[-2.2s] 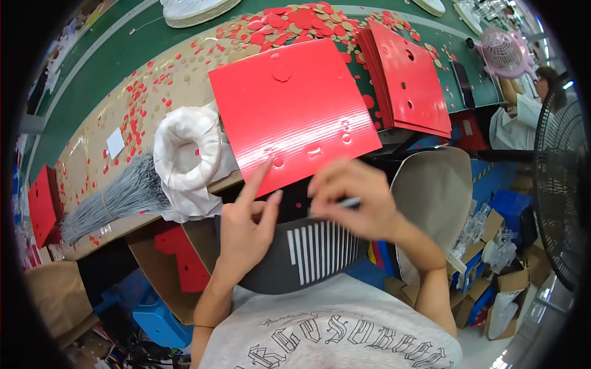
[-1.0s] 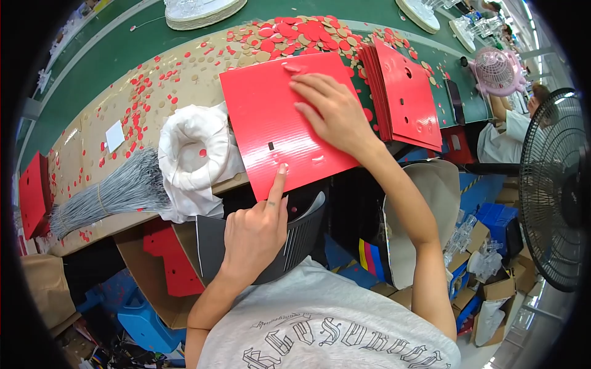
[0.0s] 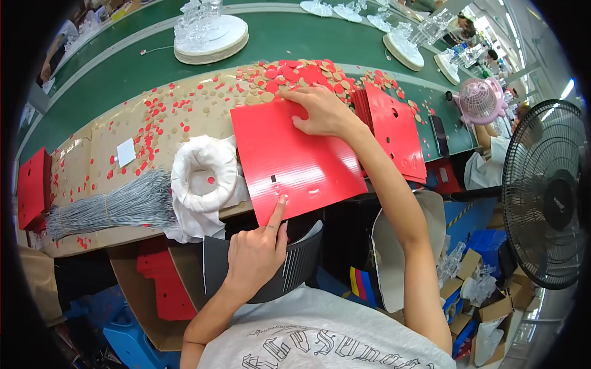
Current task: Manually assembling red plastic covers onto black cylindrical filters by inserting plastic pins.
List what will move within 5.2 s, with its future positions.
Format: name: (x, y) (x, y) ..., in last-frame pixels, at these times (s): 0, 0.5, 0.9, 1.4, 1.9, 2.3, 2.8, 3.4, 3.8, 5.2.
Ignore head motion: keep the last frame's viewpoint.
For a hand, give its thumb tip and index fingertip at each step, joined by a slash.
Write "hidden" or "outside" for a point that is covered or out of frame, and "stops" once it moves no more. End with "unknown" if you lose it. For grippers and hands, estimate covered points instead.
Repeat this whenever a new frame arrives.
red glossy cardboard sheet: (295, 157) (291, 147) (295, 142) (400, 115) (388, 131) (399, 137) stops
small black adhesive pad: (273, 178) (275, 179) (280, 182) (387, 140) (381, 135) (391, 139) stops
left hand: (283, 228)/(283, 197) (279, 224)/(285, 195) (283, 222)/(290, 198) (288, 240)/(299, 229) (291, 235)/(300, 228) (272, 225)/(274, 213) (265, 218)/(263, 204) (264, 219)/(261, 206) (292, 239)/(289, 202) (278, 231)/(284, 197)
right hand: (295, 116)/(278, 92) (298, 96)/(296, 81) (298, 96)/(299, 83) (410, 74)/(410, 67) (393, 106)/(393, 99) (396, 100)/(396, 90) (302, 290)/(304, 280) (299, 287)/(303, 281) (307, 192)/(310, 184) (299, 141)/(299, 123)

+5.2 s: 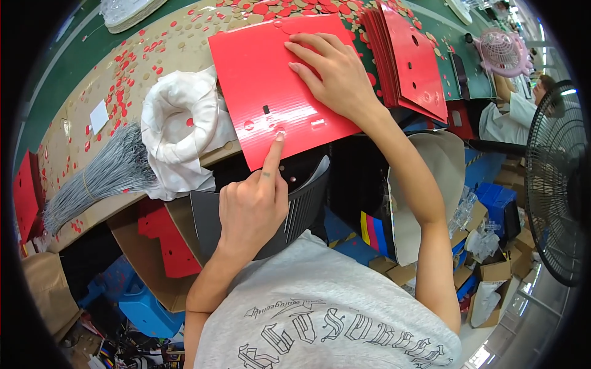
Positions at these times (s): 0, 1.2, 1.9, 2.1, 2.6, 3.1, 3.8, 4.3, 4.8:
red glossy cardboard sheet: (284, 88) (294, 88) (293, 79) (285, 49) (411, 55) (415, 60) stops
small black adhesive pad: (266, 109) (269, 110) (267, 110) (269, 91) (407, 60) (410, 65) stops
left hand: (273, 176)/(277, 135) (275, 173)/(279, 138) (278, 169)/(281, 134) (281, 182)/(287, 153) (283, 177)/(284, 177) (261, 164)/(265, 170) (259, 158)/(260, 161) (263, 158)/(266, 163) (282, 170)/(268, 125)
right hand: (293, 66)/(293, 46) (292, 43)/(290, 22) (294, 29)/(290, 8) outside (414, 28)/(410, 12) (416, 34)/(410, 12) (301, 247)/(301, 238) (300, 244)/(305, 240) (336, 151)/(341, 145)

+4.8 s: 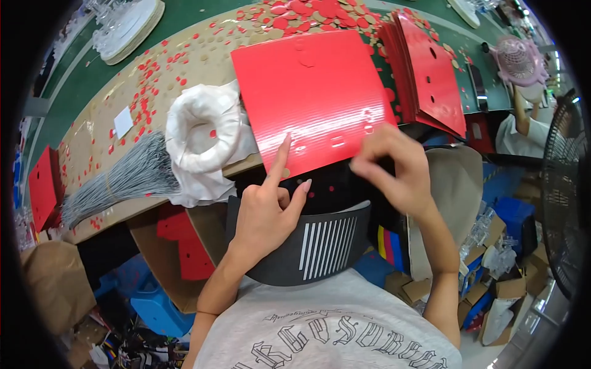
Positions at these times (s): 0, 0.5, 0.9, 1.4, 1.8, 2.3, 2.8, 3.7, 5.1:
red glossy cardboard sheet: (312, 100) (312, 100) (312, 100) (312, 100) (312, 100) (303, 107) (308, 98) (310, 98) (439, 78)
left hand: (304, 184)/(292, 139) (305, 189)/(300, 153) (300, 187)/(300, 151) (298, 184)/(296, 151) (298, 184)/(295, 148) (284, 182)/(286, 148) (285, 178)/(290, 143) (293, 178)/(296, 143) (297, 195)/(301, 179)
right hand: (357, 167)/(362, 162) (296, 124)/(299, 117) (306, 108)/(299, 89) (319, 72)/(314, 59) (314, 63)/(312, 51) (300, 58)/(295, 50) (301, 59)/(303, 34) (310, 48)/(295, 22) (433, 64)/(430, 38)

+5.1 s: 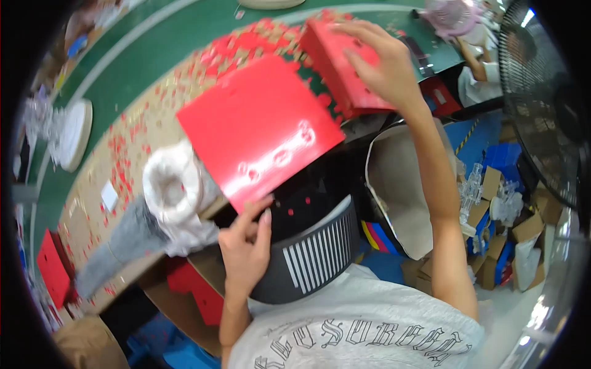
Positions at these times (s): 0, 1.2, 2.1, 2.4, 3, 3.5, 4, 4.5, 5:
red glossy cardboard sheet: (259, 129) (259, 129) (259, 129) (259, 129) (259, 129) (261, 126) (248, 126) (202, 115) (375, 28)
small black adhesive pad: hidden hidden hidden hidden (242, 150) (244, 151) (238, 161) (202, 174) (374, 32)
left hand: (266, 217)/(266, 202) (255, 203)/(239, 180) (274, 203)/(255, 172) (267, 201)/(254, 172) (269, 203)/(255, 171) (270, 202)/(256, 172) (272, 200)/(256, 173) (268, 223)/(256, 198) (272, 221)/(277, 202)
right hand: (350, 51)/(338, 28) (305, 276)/(303, 271) (245, 153)/(244, 149) (241, 155)/(239, 144) (259, 105)/(252, 90) (254, 82)/(240, 55) (236, 75)/(220, 56) (210, 45)/(200, 28) outside

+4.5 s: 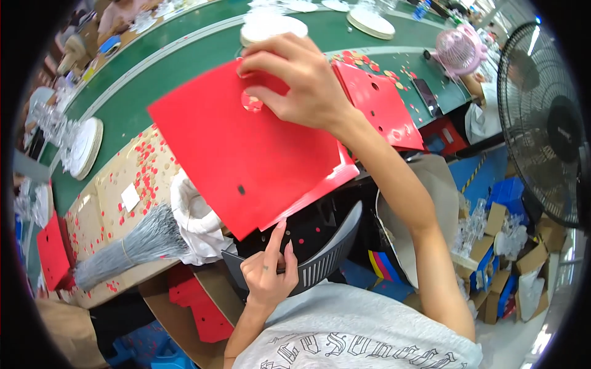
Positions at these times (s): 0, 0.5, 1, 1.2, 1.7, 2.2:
red glossy cardboard sheet: (245, 143) (384, 78) (374, 113) (379, 111) (366, 112) (368, 110)
small black adhesive pad: (241, 190) (383, 82) (366, 116) (372, 115) (365, 116) (364, 113)
left hand: (285, 244)/(278, 220) (289, 243)/(296, 225) (288, 243)/(293, 228) (293, 241)/(300, 227) (289, 240)/(296, 228) (288, 239)/(293, 227)
right hand: (253, 86)/(248, 71) (372, 41)/(375, 36) (370, 82)/(369, 75) (372, 83)/(371, 74) (367, 87)/(367, 77) (369, 85)/(366, 76)

